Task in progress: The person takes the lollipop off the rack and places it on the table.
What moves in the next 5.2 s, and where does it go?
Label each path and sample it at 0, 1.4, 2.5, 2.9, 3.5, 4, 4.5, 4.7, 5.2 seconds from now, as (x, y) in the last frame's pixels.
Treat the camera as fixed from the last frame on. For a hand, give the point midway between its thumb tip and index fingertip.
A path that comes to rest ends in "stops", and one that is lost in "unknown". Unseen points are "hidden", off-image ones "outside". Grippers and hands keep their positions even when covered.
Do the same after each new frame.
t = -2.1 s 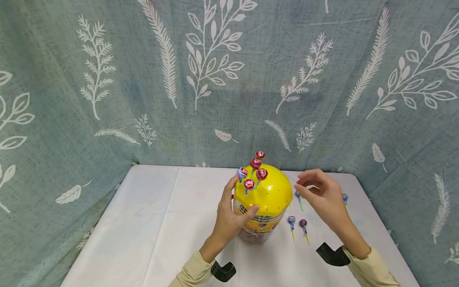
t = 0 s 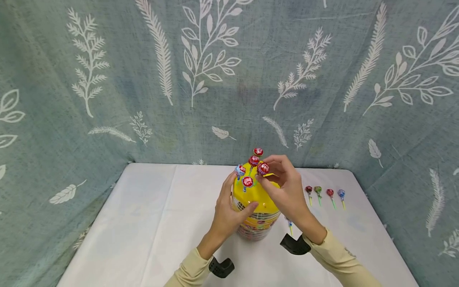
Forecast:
red lollipop: (263, 169) (299, 171) (314, 191) (312, 201) (315, 209) (315, 217) stops
right hand: (252, 169) (288, 173) (305, 192) (301, 202) (305, 209) (306, 218) (306, 221) (307, 219) (306, 204)

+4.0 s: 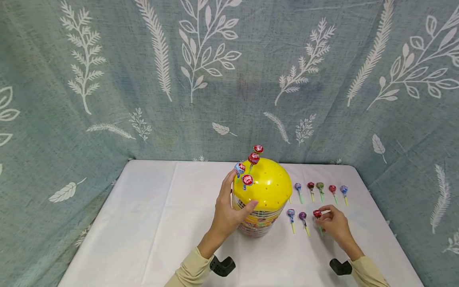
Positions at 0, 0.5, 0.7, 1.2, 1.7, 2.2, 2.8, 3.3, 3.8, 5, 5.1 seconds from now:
green and red lollipop: (258, 150) (258, 150) (258, 150) (258, 150) (258, 150) (258, 150) (258, 150) (258, 150) (257, 150) (297, 155) (301, 158)
right hand: (308, 215) (307, 218) (309, 216) (308, 202) (301, 191) (296, 181) (284, 167) (263, 156) (248, 151) (287, 157) (291, 159)

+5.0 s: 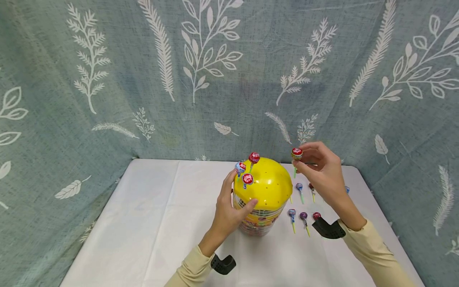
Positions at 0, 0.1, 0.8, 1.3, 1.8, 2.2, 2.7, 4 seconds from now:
green and red lollipop: (297, 155) (301, 158) (322, 177) (328, 194) (329, 207) (329, 217) stops
right hand: (287, 156) (291, 159) (310, 177) (318, 192) (318, 205) (320, 215) (318, 204) (267, 165)

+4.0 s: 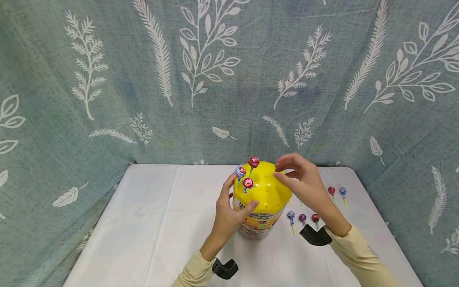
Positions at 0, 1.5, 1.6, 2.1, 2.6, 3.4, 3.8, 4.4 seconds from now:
pink-red lollipop: (254, 163) (266, 158) (271, 158) (295, 165) (317, 172) (337, 184) (338, 192) (339, 206)
right hand: (267, 168) (256, 158) (261, 158) (285, 166) (307, 174) (326, 186) (328, 194) (331, 207)

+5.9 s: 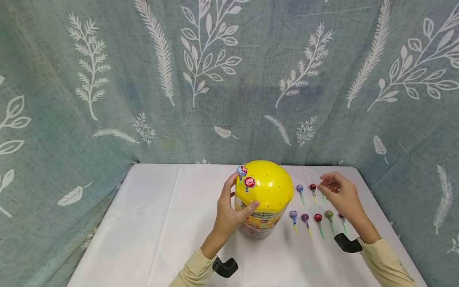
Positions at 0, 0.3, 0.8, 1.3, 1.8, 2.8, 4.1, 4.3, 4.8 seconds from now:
blue lollipop with red top: (250, 183) (250, 183) (250, 183) (250, 183) (247, 183) (288, 169) (331, 188) (336, 189) (346, 197)
right hand: (310, 182) (300, 177) (274, 176) (248, 182) (239, 183) (276, 170) (320, 187) (324, 190) (335, 196)

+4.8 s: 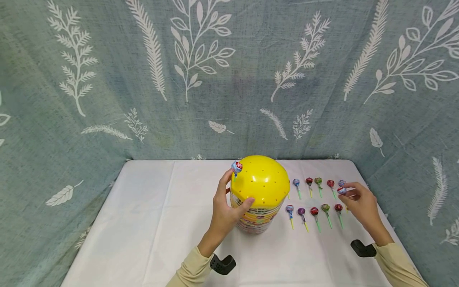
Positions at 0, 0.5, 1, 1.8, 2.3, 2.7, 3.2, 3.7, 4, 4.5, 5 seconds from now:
blue lollipop with red top: (342, 191) (349, 204) (349, 211) hidden hidden (348, 215) (348, 215) (348, 215) (348, 215) (348, 215) hidden
light blue lollipop: (237, 167) (237, 167) (237, 167) (237, 167) (237, 167) (237, 167) (237, 167) (236, 168) (238, 162) (264, 153) (299, 156)
right hand: (331, 191) (339, 203) (341, 210) (312, 178) (287, 171) (268, 170) (240, 171) (227, 171) (230, 164) (256, 155) (289, 158)

